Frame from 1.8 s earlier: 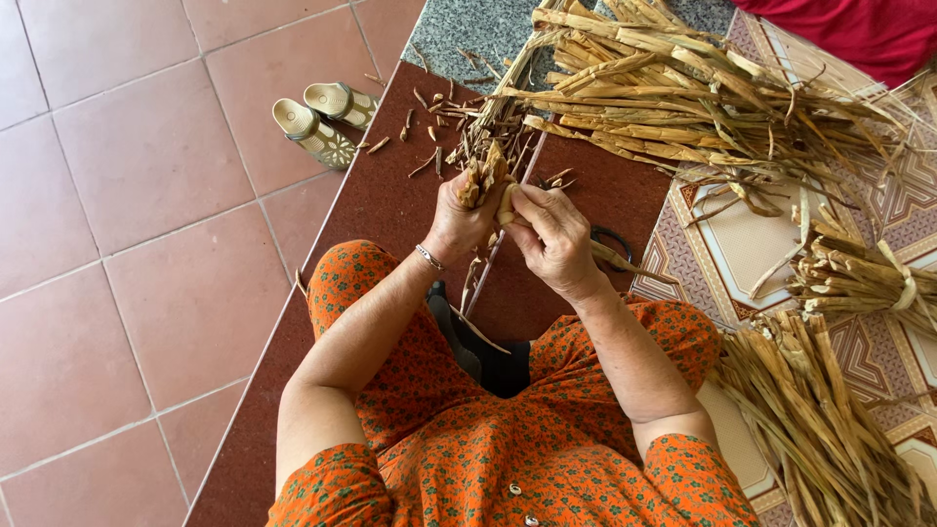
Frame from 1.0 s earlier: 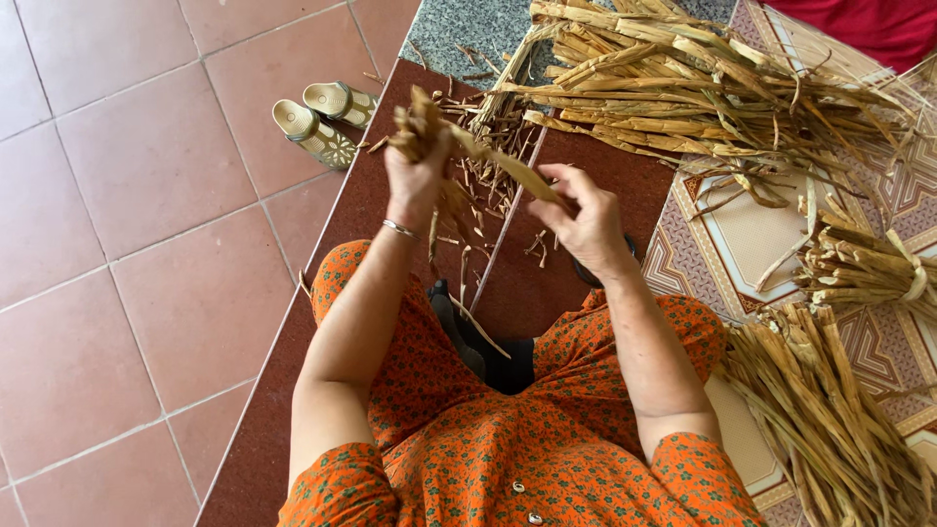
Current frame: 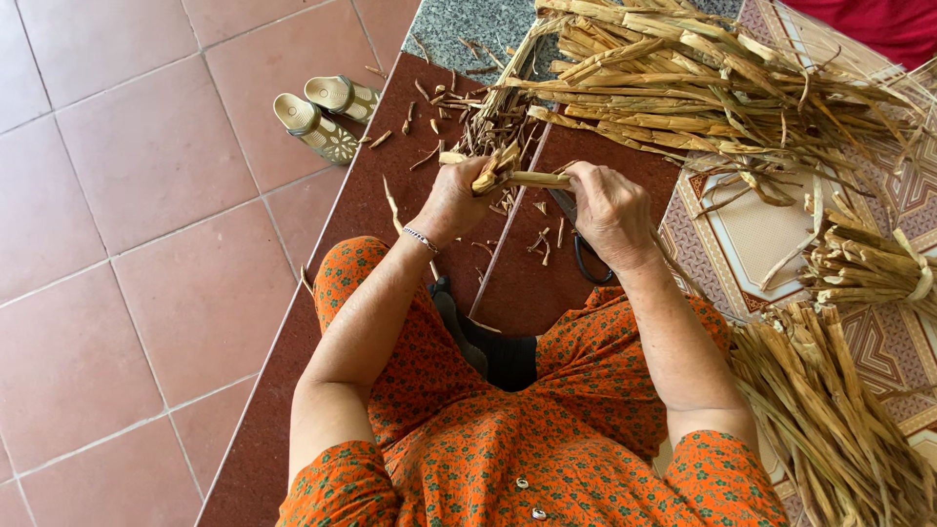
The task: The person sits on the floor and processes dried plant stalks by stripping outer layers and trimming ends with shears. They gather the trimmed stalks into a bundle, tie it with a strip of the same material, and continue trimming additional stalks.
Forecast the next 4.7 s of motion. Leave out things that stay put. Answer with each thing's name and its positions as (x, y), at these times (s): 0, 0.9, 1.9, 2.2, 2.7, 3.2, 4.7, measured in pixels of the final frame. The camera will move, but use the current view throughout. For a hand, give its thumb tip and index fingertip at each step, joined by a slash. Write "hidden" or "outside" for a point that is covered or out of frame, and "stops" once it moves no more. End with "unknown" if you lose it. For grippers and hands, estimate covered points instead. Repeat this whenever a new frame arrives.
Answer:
small bunch of dried stalks: (493, 170) (484, 169) (486, 169) (491, 169) (484, 167) (447, 154) (316, 136)
flat dried stalk: (542, 179) (542, 187) (518, 200) (512, 196) (538, 167) (503, 167) (572, 135)
left hand: (506, 187)/(501, 175) (509, 185)/(514, 172) (509, 182)/(512, 165) (512, 178)/(512, 168) (496, 161)/(501, 146) (462, 130)/(479, 114) (348, 116)/(329, 94)
right hand: (570, 174)/(573, 166) (571, 191)/(564, 202) (516, 217)/(521, 174) (506, 209)/(516, 170) (549, 168)/(549, 163) (535, 202)/(535, 194) (577, 149)/(584, 137)

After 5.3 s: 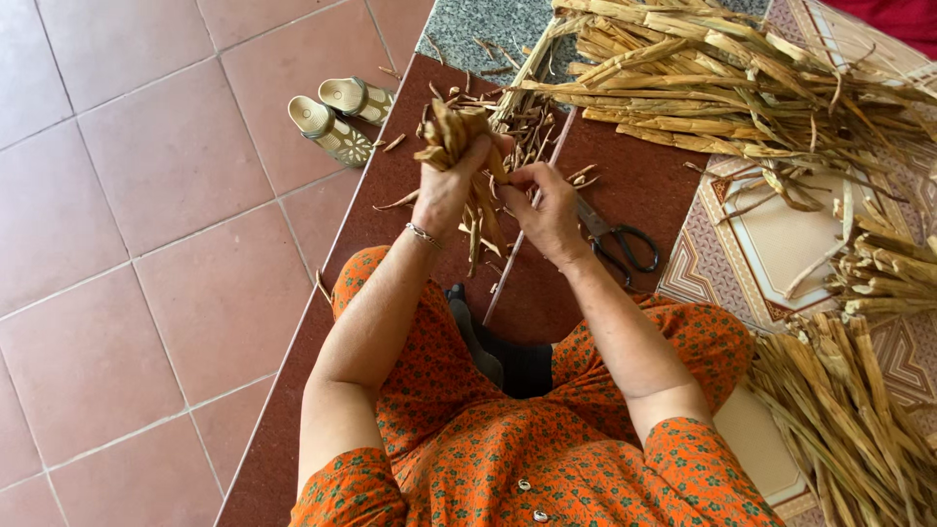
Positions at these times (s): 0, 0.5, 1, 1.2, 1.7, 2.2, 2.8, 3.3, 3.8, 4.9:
small bunch of dried stalks: (458, 154) (302, 142) (350, 151) (382, 158) (448, 155) (423, 161) (441, 156) (504, 199) (487, 186) (494, 183)
long flat dried stalk: hidden hidden hidden (662, 109) (535, 146) (516, 174) (535, 191) (568, 201) (554, 190) (539, 214)
left hand: (484, 136)/(495, 133) (296, 101)/(304, 99) (383, 135)/(362, 113) (412, 140)/(415, 138) (480, 143)/(486, 139) (418, 118)/(431, 116) (453, 119)/(454, 127) (530, 238)/(531, 215) (517, 207)/(522, 187) (520, 198)/(526, 183)
right hand: (501, 188)/(510, 182) (540, 199)/(541, 199) (645, 151)/(655, 133) (641, 139)/(650, 139) (565, 168)/(572, 162) (547, 202)/(552, 180) (589, 208)/(579, 221) (578, 193)/(593, 180) (573, 190)/(582, 176) (542, 233)/(538, 196)

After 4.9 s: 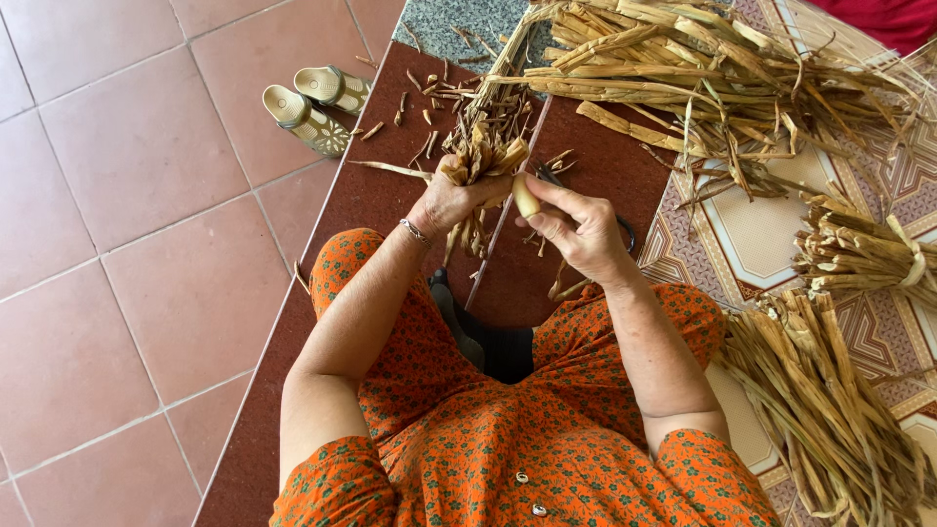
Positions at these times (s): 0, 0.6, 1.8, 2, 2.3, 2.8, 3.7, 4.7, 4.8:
small bunch of dried stalks: (480, 168) (478, 172) (432, 158) (428, 159) (426, 159) (439, 165) (453, 167) (466, 178) (464, 178)
black-handled shears: (608, 230) (608, 230) (608, 230) (576, 216) (569, 214) (532, 218) (492, 230) (509, 234) (507, 234)
left hand: (506, 184)/(513, 169) (508, 179)/(511, 169) (445, 120)/(451, 127) (438, 123)/(448, 130) (438, 124)/(437, 115) (455, 131)/(454, 118) (480, 146)/(481, 131) (482, 153)/(501, 147) (480, 148)/(503, 149)
right hand: (530, 218)/(526, 181) (514, 198)/(520, 187) (539, 227)/(532, 228) (591, 237)/(594, 216) (585, 240)/(599, 213) (548, 235)/(543, 201) (505, 236)/(517, 196) (531, 268)/(527, 205) (527, 271)/(524, 210)

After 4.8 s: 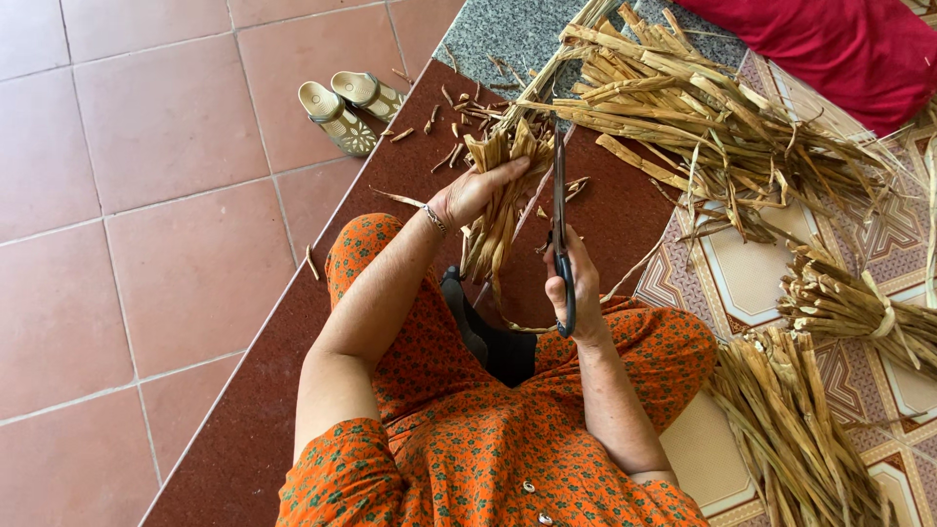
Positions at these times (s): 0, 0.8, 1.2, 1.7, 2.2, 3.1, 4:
small bunch of dried stalks: (499, 187) (504, 192) (503, 194) (500, 196) (499, 205) (452, 153) (461, 168)
black-handled shears: (559, 239) (574, 244) (557, 239) (559, 252) (549, 246) (572, 226) (577, 221)
left hand: (521, 161)/(540, 167) (525, 185)/(539, 188) (522, 196)/(534, 208) (532, 199)/(539, 193) (532, 200)/(522, 140) (473, 127)/(474, 105) (502, 158)/(494, 159)
right hand: (552, 283)/(552, 227) (556, 269)/(566, 230) (537, 272)/(564, 224) (553, 283)/(560, 238) (527, 274)/(556, 231) (557, 242)/(582, 226) (434, 252)/(486, 176)

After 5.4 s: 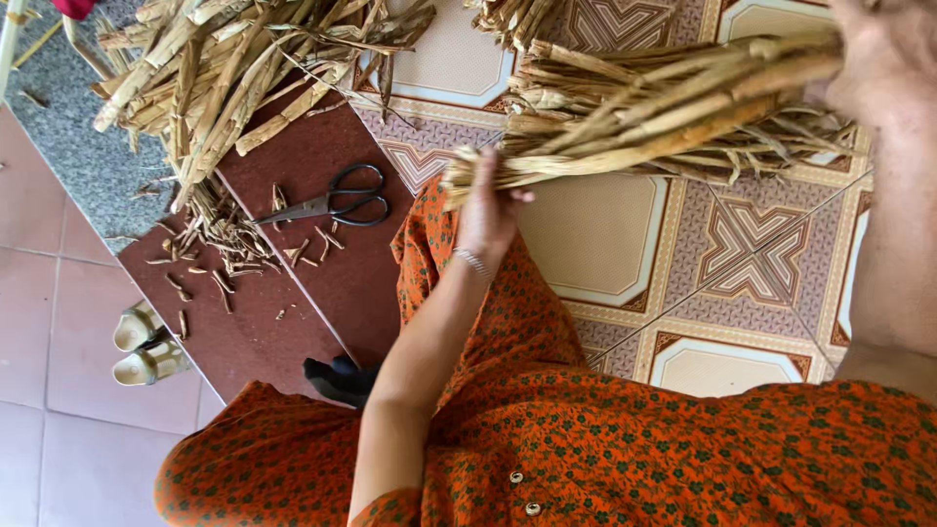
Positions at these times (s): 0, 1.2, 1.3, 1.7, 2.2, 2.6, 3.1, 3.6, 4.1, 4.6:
large bundle of trimmed stalks: (659, 124) (697, 97) (697, 98) (692, 106) (612, 105) (602, 132) (616, 152) (602, 136) (559, 109) (143, 456)
left hand: (486, 149)/(508, 155) (559, 149)/(571, 146) (566, 154)/(574, 152) (558, 182)/(540, 165) (506, 224)/(512, 211) (486, 231)/(492, 221) (480, 242)/(485, 233) (476, 238)/(480, 227) (511, 213)/(472, 155) (264, 357)/(229, 279)

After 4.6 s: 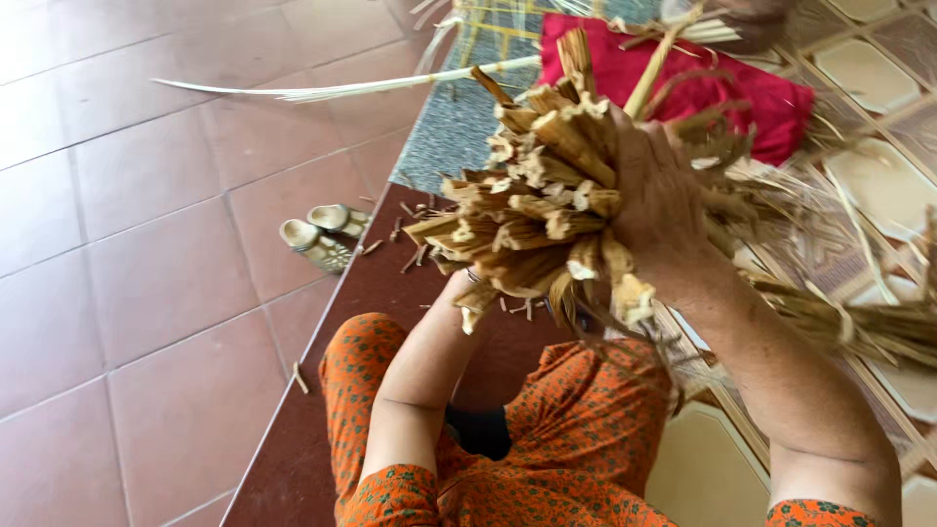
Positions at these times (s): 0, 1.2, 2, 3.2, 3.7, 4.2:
large bundle of trimmed stalks: (578, 198) (345, 308) (316, 305) (334, 320) (342, 316) (351, 306)
thin dried stalk strip: hidden hidden hidden hidden (568, 201) (476, 212)
left hand: (588, 237)/(603, 194) (386, 326)/(341, 240) (380, 323)/(323, 240) (359, 324)/(344, 294) (365, 325)/(333, 266) (373, 313)/(345, 258)
right hand: (576, 196)/(607, 108) (385, 292)/(385, 257) (333, 282)/(326, 256) (574, 221)/(574, 218) (573, 208)/(579, 196) (505, 239)/(502, 236)

